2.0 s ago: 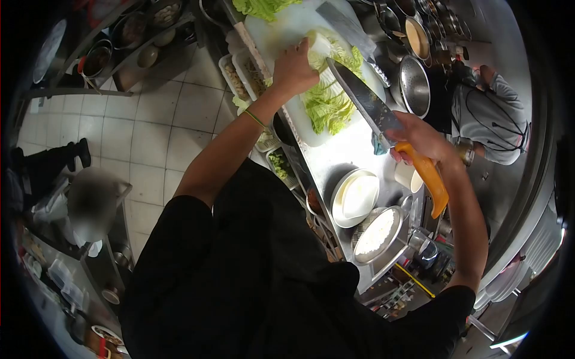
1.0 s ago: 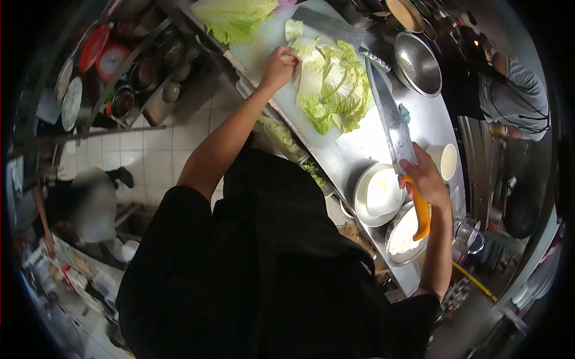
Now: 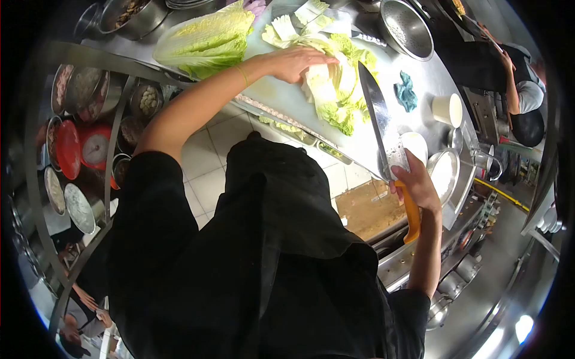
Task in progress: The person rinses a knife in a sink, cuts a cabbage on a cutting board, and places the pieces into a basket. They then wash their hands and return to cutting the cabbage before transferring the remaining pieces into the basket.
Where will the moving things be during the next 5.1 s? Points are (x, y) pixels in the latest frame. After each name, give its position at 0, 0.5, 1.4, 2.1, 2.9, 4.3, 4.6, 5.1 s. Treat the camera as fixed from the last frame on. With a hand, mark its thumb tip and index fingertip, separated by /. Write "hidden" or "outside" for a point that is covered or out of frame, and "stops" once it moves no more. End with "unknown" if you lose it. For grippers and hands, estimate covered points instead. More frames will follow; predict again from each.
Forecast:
orange-handled knife: (394, 163) (388, 169) (381, 166) (350, 131) (338, 36) stops
white cabbage core piece: hidden hidden hidden hidden hidden (421, 187) (461, 259) (485, 271)
left hand: (300, 71)/(338, 60) (294, 68)/(327, 56) (295, 40)/(300, 27) (290, 47)/(302, 37) (293, 36)/(295, 34) (330, 55)/(344, 47) (400, 151)/(395, 156) (451, 209)/(452, 207)
right hand: (394, 166)/(389, 153) (388, 175)/(386, 165) (386, 176)/(384, 163) (351, 144)/(354, 128) (305, 46)/(315, 32) (422, 190)/(425, 180) (462, 262)/(463, 259) (486, 271)/(485, 272)

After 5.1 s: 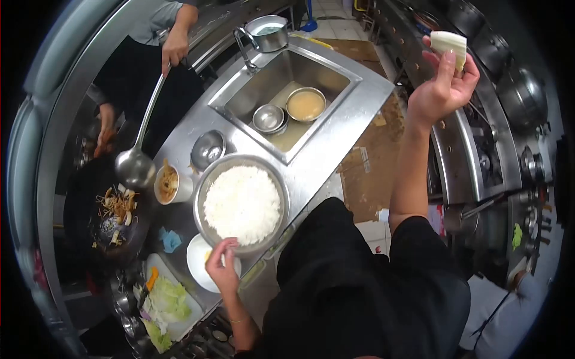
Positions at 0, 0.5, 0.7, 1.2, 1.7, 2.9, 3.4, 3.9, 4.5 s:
small steel bowl: (208, 150) (208, 150) (209, 150) (291, 101) (309, 152) hidden hidden hidden hidden
white plastic basket of cabbage: (243, 277) (243, 277) (243, 277) (243, 277) (243, 277) (243, 277) (243, 277) (258, 289) outside
left hand: (231, 246)/(232, 238) (285, 165)/(284, 160) (296, 162)/(292, 158) (299, 209)/(295, 205) (302, 295)/(311, 297) (298, 339)/(300, 338) (312, 337)/(314, 338) (321, 349)/(316, 349) outside
right hand: (448, 47)/(455, 46) (243, 104)/(248, 108) (215, 136)/(225, 136) (297, 96)/(301, 100) (246, 190)/(242, 189) (239, 289)/(233, 285) (253, 272)/(261, 271) (280, 286)/(277, 284) (289, 345)/(282, 338)

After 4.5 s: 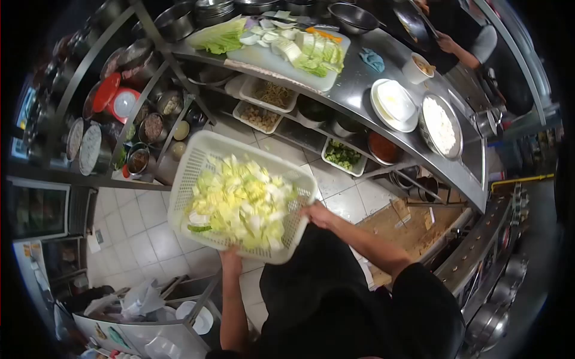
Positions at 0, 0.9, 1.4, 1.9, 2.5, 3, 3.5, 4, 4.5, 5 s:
orange-handled knife: (305, 29) (305, 29) (305, 29) (305, 29) (305, 33) (293, 47) (347, 68) (319, 63) (314, 57) (306, 69)
chopped cabbage pile: (304, 48) (284, 52) (274, 59) (270, 51) (270, 51) (267, 63) (272, 65) (274, 66) (249, 73) (244, 116)
white plastic basket of cabbage: (243, 197) (262, 108) (256, 107) (239, 103) (237, 101) (240, 101) (258, 107) (249, 101) (238, 99) (234, 100)
left hand: (238, 248)/(232, 237) (250, 130)/(247, 126) (232, 124)/(233, 121) (216, 130)/(217, 124) (217, 124)/(218, 120) (218, 120)/(220, 115) (234, 118)/(238, 114) (221, 113)/(228, 107) (208, 114)/(216, 110) (204, 116)/(209, 113)
right hand: (300, 211)/(295, 199) (306, 59)/(315, 54) (292, 45)/(293, 39) (282, 25)/(278, 12) (325, 39)/(311, 31) (319, 56)/(304, 46) (362, 88)/(353, 72) (337, 79)/(327, 64) (333, 67)/(321, 58) (327, 69)/(310, 62)

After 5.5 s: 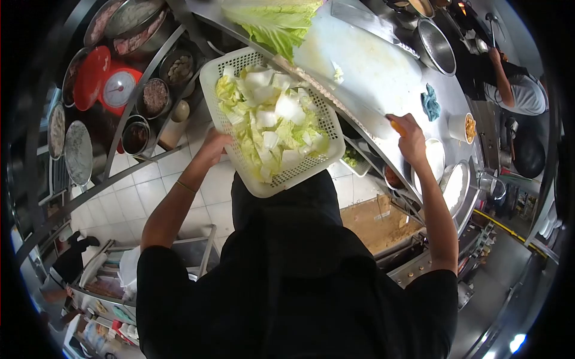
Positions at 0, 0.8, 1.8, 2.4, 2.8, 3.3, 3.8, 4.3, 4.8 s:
orange-handled knife: (379, 119) (378, 65) hidden (375, 50) stops
chopped cabbage pile: (270, 121) (268, 145) (306, 163) hidden hidden hidden hidden (321, 130) (321, 130)
white plastic basket of cabbage: (271, 121) (267, 144) (309, 163) hidden hidden hidden hidden (321, 132) (321, 132)
white paper takeaway cup: (462, 127) (462, 127) (462, 127) (462, 127) (462, 127) (459, 122) (471, 132) (208, 294) (141, 317)
left hand: (231, 136)/(238, 128) (233, 168)/(237, 158) (289, 156)/(291, 153) (232, 181)/(233, 177) (255, 189)/(253, 187) (462, 136)/(458, 132) (459, 127)/(456, 123) (227, 312)/(221, 307) (156, 331)/(152, 327)
right hand: (404, 127)/(390, 111) (389, 79)/(382, 61) (318, 194)/(315, 190) (320, 185)/(319, 187) (473, 162)/(471, 158) (464, 130)/(464, 128) (476, 138)/(475, 136) (378, 218)/(373, 211) (330, 243)/(327, 235)

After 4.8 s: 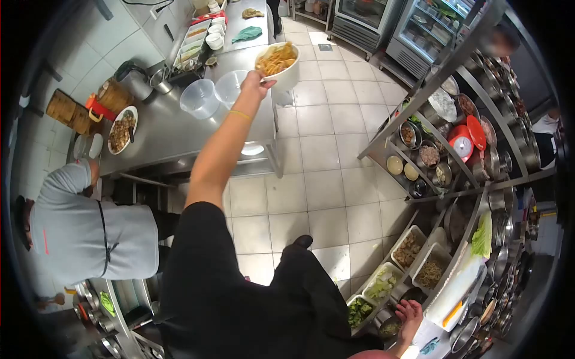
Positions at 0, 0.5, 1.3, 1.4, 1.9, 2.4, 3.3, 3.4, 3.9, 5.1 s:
orange-handled knife: (464, 299) (464, 299) (464, 299) (464, 299) (464, 299) (464, 299) (464, 299) (464, 299) (464, 299) (454, 305)
white paper takeaway cup: (278, 66) (250, 53) hidden hidden hidden hidden hidden hidden hidden hidden
blue cloth: (429, 346) (429, 346) (429, 346) (429, 346) (429, 346) (429, 341) outside outside outside (431, 354)
left hand: (262, 74)/(261, 71) (265, 54)/(260, 47) (344, 266)/(346, 256) (342, 275)/(344, 265) (358, 315)/(362, 306) (326, 310)/(329, 299) (327, 296)/(329, 292) (331, 293)/(336, 287) (334, 297)/(339, 291) (487, 225)/(492, 233)
right hand: (410, 302)/(411, 298) (410, 318)/(411, 316) (438, 355)/(439, 353) outside/(444, 358) (436, 354)/(439, 354) (435, 345)/(443, 346) outside outside outside (443, 319)/(455, 313)

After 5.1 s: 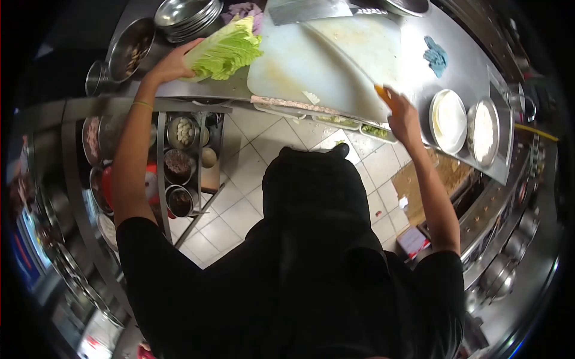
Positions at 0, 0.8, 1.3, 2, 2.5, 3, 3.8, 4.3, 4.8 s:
orange-handled knife: (367, 77) (394, 141) (427, 127) (380, 106) (370, 94) (367, 97) (351, 92) (371, 90) (351, 111)
napa cabbage head: (220, 52) (233, 50) (318, 55) (343, 61) (338, 63) (326, 72) (320, 62) (326, 65) (321, 61)
left hand: (197, 70)/(202, 38) (204, 80)/(224, 64) (293, 55)/(283, 23) (353, 72)/(349, 35) (343, 76)/(351, 39) (326, 84)/(342, 50) (334, 75)/(328, 38) (321, 82)/(323, 35) (329, 84)/(321, 45)
right hand: (397, 112)/(385, 85) (394, 179)/(397, 162) (423, 158)/(424, 145) (384, 132)/(390, 122) (373, 95)/(375, 92) (371, 115)/(372, 105) (355, 107)/(359, 93) (373, 97)/(381, 86) (354, 129)/(360, 112)

